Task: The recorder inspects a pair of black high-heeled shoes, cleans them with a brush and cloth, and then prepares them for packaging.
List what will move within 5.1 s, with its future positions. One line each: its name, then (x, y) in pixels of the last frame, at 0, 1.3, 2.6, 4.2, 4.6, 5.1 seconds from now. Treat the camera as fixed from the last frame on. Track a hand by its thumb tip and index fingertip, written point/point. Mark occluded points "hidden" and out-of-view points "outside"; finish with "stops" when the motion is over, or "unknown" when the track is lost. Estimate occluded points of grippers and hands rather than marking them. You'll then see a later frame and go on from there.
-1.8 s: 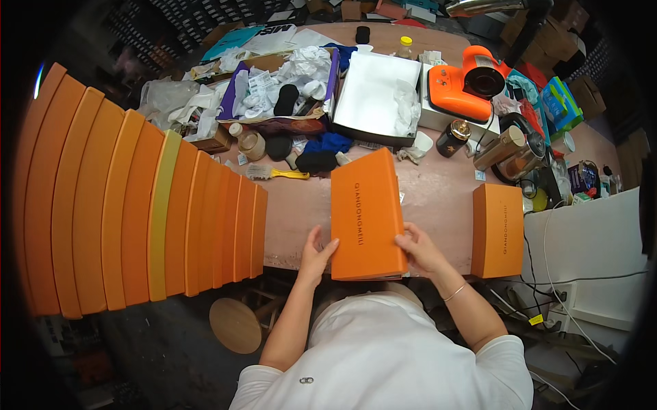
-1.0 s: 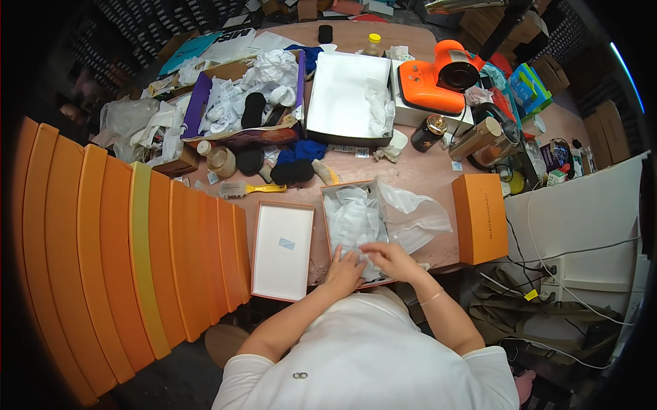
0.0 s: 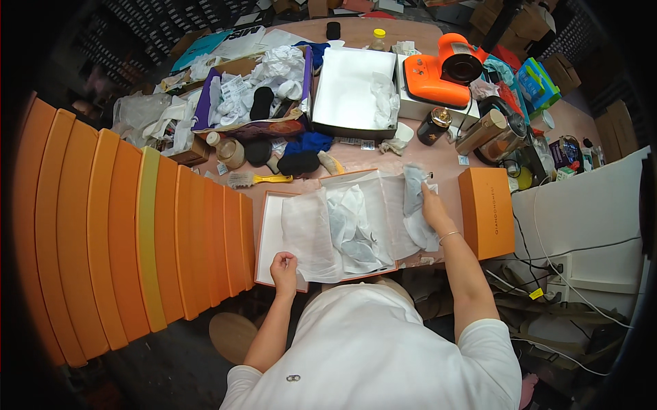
orange shoebox base: (359, 228) (362, 221) (348, 213) stops
white tissue paper liner: (347, 231) (364, 204) (342, 211) stops
white dust bag with script logo: (354, 228) (352, 203) (313, 228) (258, 192) stops
white paper stuffing wad: hidden hidden hidden (339, 227) (315, 254) hidden
left hand: (295, 257)/(293, 256) (324, 207)/(340, 207) (261, 213)/(277, 202) (313, 225)/(338, 223) (305, 228)/(334, 228) (307, 231)/(332, 229)
right hand: (426, 196)/(426, 177) (399, 193)/(392, 201) (364, 242)/(365, 217) (349, 241)/(340, 219) (316, 290)/(320, 257) (330, 261)/(331, 262)

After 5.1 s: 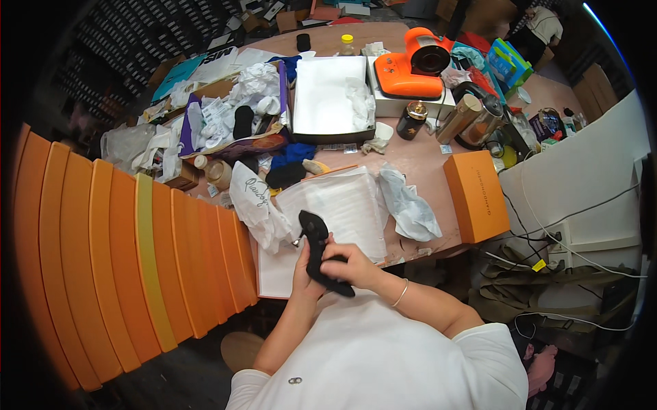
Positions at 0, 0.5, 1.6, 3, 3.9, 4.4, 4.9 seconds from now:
black high-heeled sandal: (321, 254) (304, 239) hidden (274, 224) stops
black high-heeled sandal: hidden hidden hidden (333, 215) (413, 232) (389, 244) (339, 223)
white dust bag with script logo: (408, 207) (404, 198) (302, 229) (325, 261) (367, 218) (375, 198) (379, 206)
left hand: (305, 238)/(329, 233) (285, 230)/(291, 228) (265, 222)/(282, 211) (309, 247)/(308, 233) (317, 239)/(321, 230) (348, 213)/(351, 215) (331, 241)/(335, 232)
right hand: (330, 262)/(332, 264) (385, 217)/(389, 204) (359, 240)/(355, 235) (361, 296)/(348, 284) (411, 220)/(405, 208) (391, 233)/(374, 232) (343, 249)/(343, 233)

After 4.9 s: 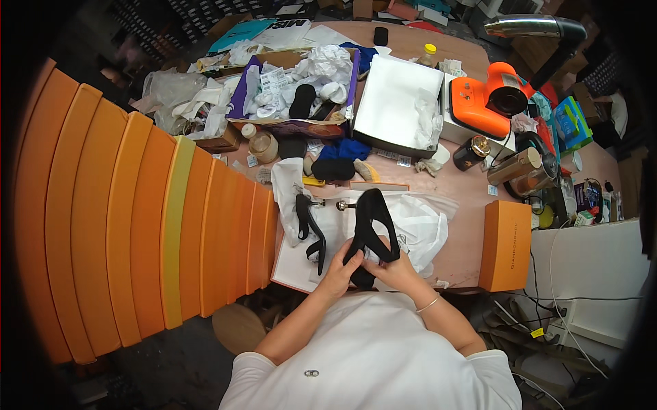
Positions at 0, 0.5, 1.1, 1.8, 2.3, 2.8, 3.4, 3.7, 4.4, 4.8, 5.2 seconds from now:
black high-heeled sandal: (372, 236) (306, 245) (314, 260) (307, 240) (322, 196) (313, 191) (339, 236) (331, 224) (293, 227) (316, 237) (323, 262)
white dust bag with script logo: (416, 231) (390, 243) (384, 248) stops
yellow-handled brush: (313, 181) (313, 181) (275, 178) (285, 150) (381, 222) (363, 233) (395, 162) (417, 158) (419, 174) (435, 182) (420, 178)
left hand: (360, 252)/(364, 242) (305, 254)/(309, 243) (319, 269)/(324, 263) (299, 245)/(310, 233) (298, 193)/(324, 181) (295, 190)/(320, 185) (313, 224)/(346, 222) (326, 239)/(319, 220) (316, 240)/(305, 226) (304, 220)/(309, 215) (319, 257)/(320, 237)
right hand: (368, 263)/(373, 247) (370, 258)/(361, 244) (283, 186)/(285, 185) (296, 166)/(295, 150) (419, 217)/(409, 197) (385, 246)/(374, 227) (393, 196)/(391, 169) (419, 184)/(422, 163) (426, 198)/(427, 177) (439, 194)/(444, 184) (425, 191)/(429, 178)

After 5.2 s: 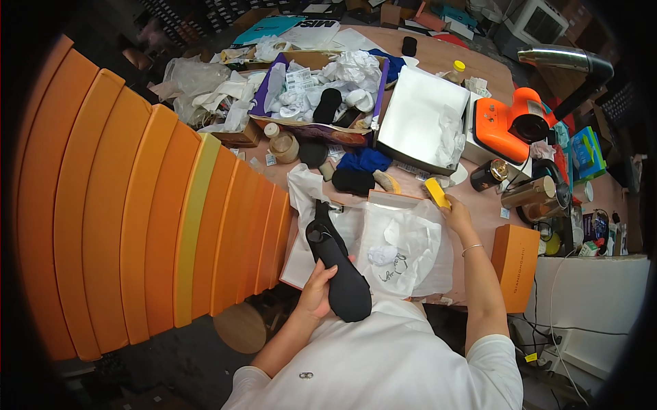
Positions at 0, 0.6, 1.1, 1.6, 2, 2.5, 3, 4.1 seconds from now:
black high-heeled sandal: (338, 271) (337, 258) (317, 221) (341, 242) (338, 243) (337, 241) (338, 253) (329, 243)
black oval sponge pad: (353, 181) (345, 180) (313, 146) (363, 250) hidden hidden hidden (415, 187)
left hand: (334, 266)/(337, 246) (336, 262)/(337, 239) (301, 212)/(321, 202) (324, 221)/(347, 221) (319, 215)/(346, 221) (314, 219)/(347, 221) (319, 234)/(349, 228) (305, 222)/(326, 221)
right hand: (442, 208)/(447, 195) (352, 193)/(345, 177) (321, 155)/(317, 139) (354, 256)/(356, 248) (362, 279)/(364, 273) (345, 277)/(348, 274) (346, 247)/(344, 237) (381, 254)/(383, 241)

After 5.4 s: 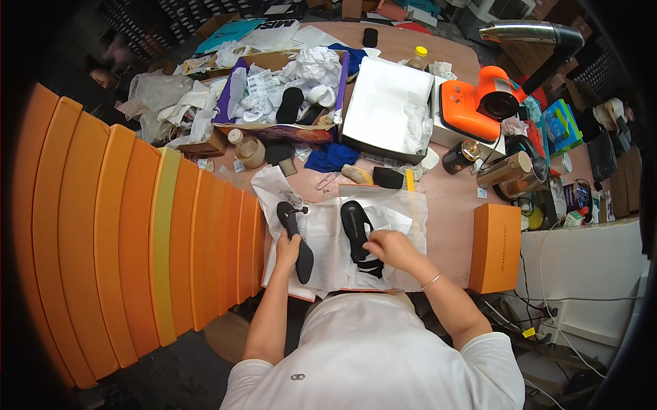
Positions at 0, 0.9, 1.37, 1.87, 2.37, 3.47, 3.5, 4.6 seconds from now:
black high-heeled sandal: (297, 241) (307, 246) (303, 242) (311, 241) (331, 261) (289, 231) (284, 230) (286, 241)
black oval sponge pad: (388, 178) (359, 171) (284, 145) (329, 268) (318, 243) (315, 300) (321, 294) (367, 233)
left hand: (299, 236)/(296, 230) (302, 251)/(313, 240) (286, 239)/(310, 234) (290, 232)/(316, 228) (317, 265)/(337, 251) (273, 229)/(287, 218) (267, 227)/(283, 216) (295, 236)/(295, 218)
right hand: (368, 248)/(373, 240) (360, 169)/(356, 151) (293, 150)/(285, 136) (335, 277)/(325, 266) (328, 251)/(322, 238) (332, 307)/(318, 301) (340, 297)/(329, 286) (354, 267)/(358, 231)

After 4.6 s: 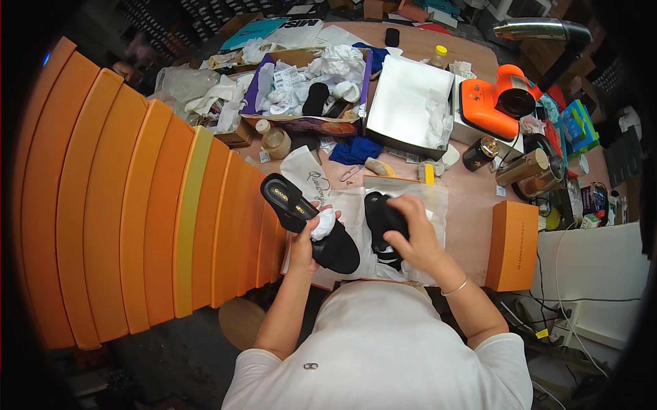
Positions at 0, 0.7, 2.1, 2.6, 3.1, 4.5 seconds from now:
black high-heeled sandal: (310, 225) (341, 238) (372, 253) (439, 206) (444, 234) hidden
white dust bag with script logo: (306, 174) (306, 174) (306, 174) (290, 154) (403, 228) (434, 269)
black oval sponge pad: (389, 220) (399, 196) (394, 154) stops
white paper stuffing wad: (323, 223) (351, 250) (352, 239) hidden hidden hidden
left hand: (319, 220)/(319, 204) (350, 242)/(359, 221) (338, 205)/(337, 196) (259, 140)/(256, 143) (378, 252)/(385, 235) (422, 324)/(443, 324)
right hand: (376, 251)/(380, 215) (403, 206)/(405, 186) (400, 272)/(381, 237) (455, 225)/(430, 199) (459, 255)/(443, 223) (434, 255)/(427, 239)

